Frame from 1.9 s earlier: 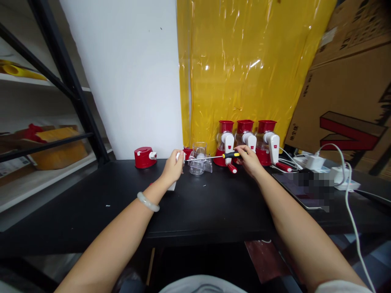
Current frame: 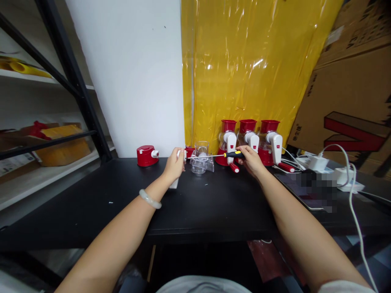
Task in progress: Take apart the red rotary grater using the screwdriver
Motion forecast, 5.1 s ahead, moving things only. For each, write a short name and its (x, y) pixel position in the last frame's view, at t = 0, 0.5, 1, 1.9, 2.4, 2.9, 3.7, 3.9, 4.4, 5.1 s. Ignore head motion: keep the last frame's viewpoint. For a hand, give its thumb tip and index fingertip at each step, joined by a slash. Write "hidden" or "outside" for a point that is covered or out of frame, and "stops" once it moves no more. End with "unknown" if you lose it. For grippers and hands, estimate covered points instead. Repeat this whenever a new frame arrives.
right hand: (239, 147)/(238, 150) (241, 151)/(239, 150) (237, 149)/(236, 154) (246, 142)/(237, 150) (240, 150)/(239, 148) (246, 144)/(241, 147) (240, 149)/(240, 145) (241, 153)/(243, 144) (238, 147)/(236, 151) (242, 149)/(240, 147)

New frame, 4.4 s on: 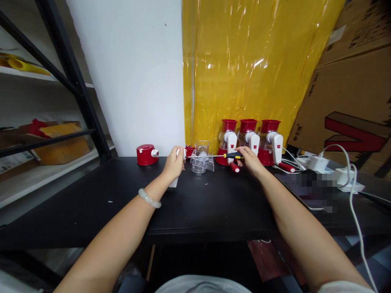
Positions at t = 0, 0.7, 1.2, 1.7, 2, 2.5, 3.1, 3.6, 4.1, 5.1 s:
right hand: (238, 147)/(237, 151) (242, 149)/(241, 146) (237, 149)/(236, 150) (244, 143)/(238, 152) (240, 145)/(240, 148) (242, 151)/(243, 144) (239, 147)/(237, 152) (242, 154)/(242, 147) (238, 147)/(236, 155) (243, 145)/(235, 154)

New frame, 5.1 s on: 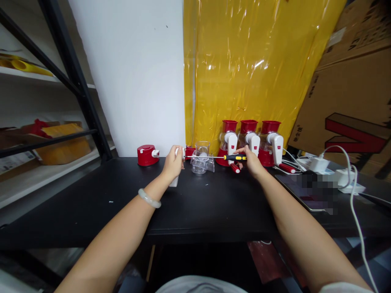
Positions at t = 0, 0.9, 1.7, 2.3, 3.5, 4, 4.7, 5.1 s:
right hand: (243, 146)/(235, 154) (242, 146)/(237, 150) (241, 151)/(242, 145) (243, 145)/(238, 151) (240, 148)/(239, 149) (243, 153)/(241, 146) (239, 150)/(239, 148) (238, 155)/(238, 148)

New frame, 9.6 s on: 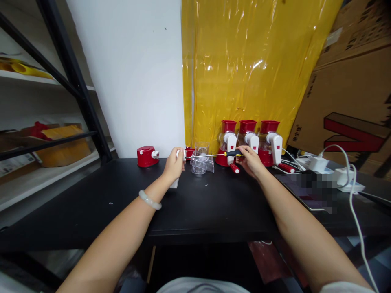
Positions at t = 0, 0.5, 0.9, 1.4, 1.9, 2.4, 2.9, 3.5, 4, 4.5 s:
right hand: (239, 148)/(239, 149) (239, 146)/(238, 151) (239, 149)/(240, 149) (244, 144)/(241, 150) (240, 150)/(241, 148) (240, 146)/(239, 151) (241, 151)/(241, 149) (241, 150)/(240, 150) (246, 144)/(241, 152) (240, 150)/(240, 150)

